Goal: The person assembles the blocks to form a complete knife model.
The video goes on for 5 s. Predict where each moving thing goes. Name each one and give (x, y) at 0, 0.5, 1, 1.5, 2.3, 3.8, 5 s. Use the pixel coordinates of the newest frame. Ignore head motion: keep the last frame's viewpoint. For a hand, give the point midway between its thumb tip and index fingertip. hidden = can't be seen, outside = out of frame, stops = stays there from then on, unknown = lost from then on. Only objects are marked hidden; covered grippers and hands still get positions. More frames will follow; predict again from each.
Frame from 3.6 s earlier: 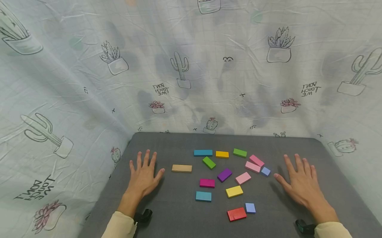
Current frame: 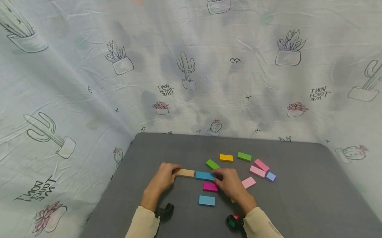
green block: (213, 165) (213, 165) (213, 165) (213, 165) (213, 164) (223, 176) (223, 176)
right hand: (210, 179) (209, 179) (208, 178) (210, 176) (215, 166) (224, 179) (226, 176)

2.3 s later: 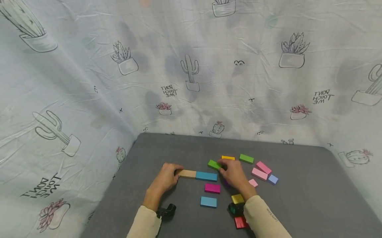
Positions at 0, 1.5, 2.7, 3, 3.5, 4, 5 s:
green block: (215, 165) (225, 178) stops
orange-yellow block: (228, 158) (228, 158) (228, 158) (228, 158) (228, 158) (228, 158) (240, 173)
right hand: (217, 167) (226, 181) (228, 178) (234, 166) (232, 160) (231, 158) (243, 177)

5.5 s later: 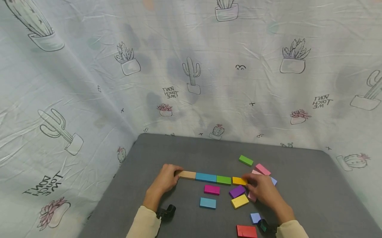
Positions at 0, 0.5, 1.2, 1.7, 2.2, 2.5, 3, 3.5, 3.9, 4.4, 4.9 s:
light pink block: (257, 173) (257, 173) (257, 173) (257, 173) (257, 173) (257, 173) (258, 175) (258, 176) (255, 175) (254, 182) (254, 183)
right hand: (243, 185) (242, 185) (241, 185) (241, 185) (245, 188) (255, 183) (261, 180) (262, 180) (260, 179) (258, 186) (257, 188)

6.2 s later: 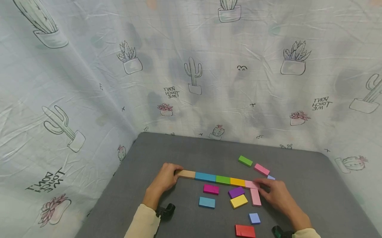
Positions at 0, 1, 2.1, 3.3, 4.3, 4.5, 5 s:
right hand: (255, 189) (222, 189) (212, 189) (208, 186) (217, 184) (227, 186) (232, 198)

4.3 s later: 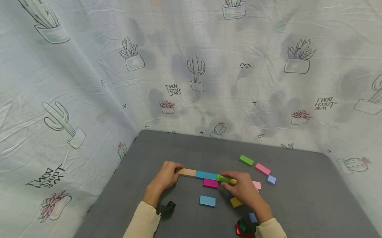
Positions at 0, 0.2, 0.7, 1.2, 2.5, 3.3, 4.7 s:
purple block: (236, 191) (236, 191) (235, 195) (236, 201) (240, 198) stops
wide yellow block: (236, 202) (236, 202) (238, 204) (240, 212) (244, 212) stops
right hand: (219, 182) (229, 185) (234, 196) (236, 201) (242, 199) (242, 201) (239, 203)

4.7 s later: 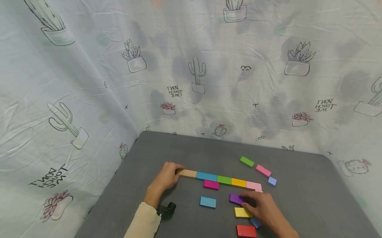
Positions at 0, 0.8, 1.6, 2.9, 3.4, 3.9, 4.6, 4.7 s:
purple block: (237, 199) (234, 189) (227, 188) stops
short light blue block: (208, 202) (208, 202) (208, 202) (208, 202) (208, 202) (208, 203) (209, 194) (210, 194)
right hand: (239, 204) (237, 194) (229, 191) (227, 192) (224, 198) (211, 206) (212, 199) (212, 198)

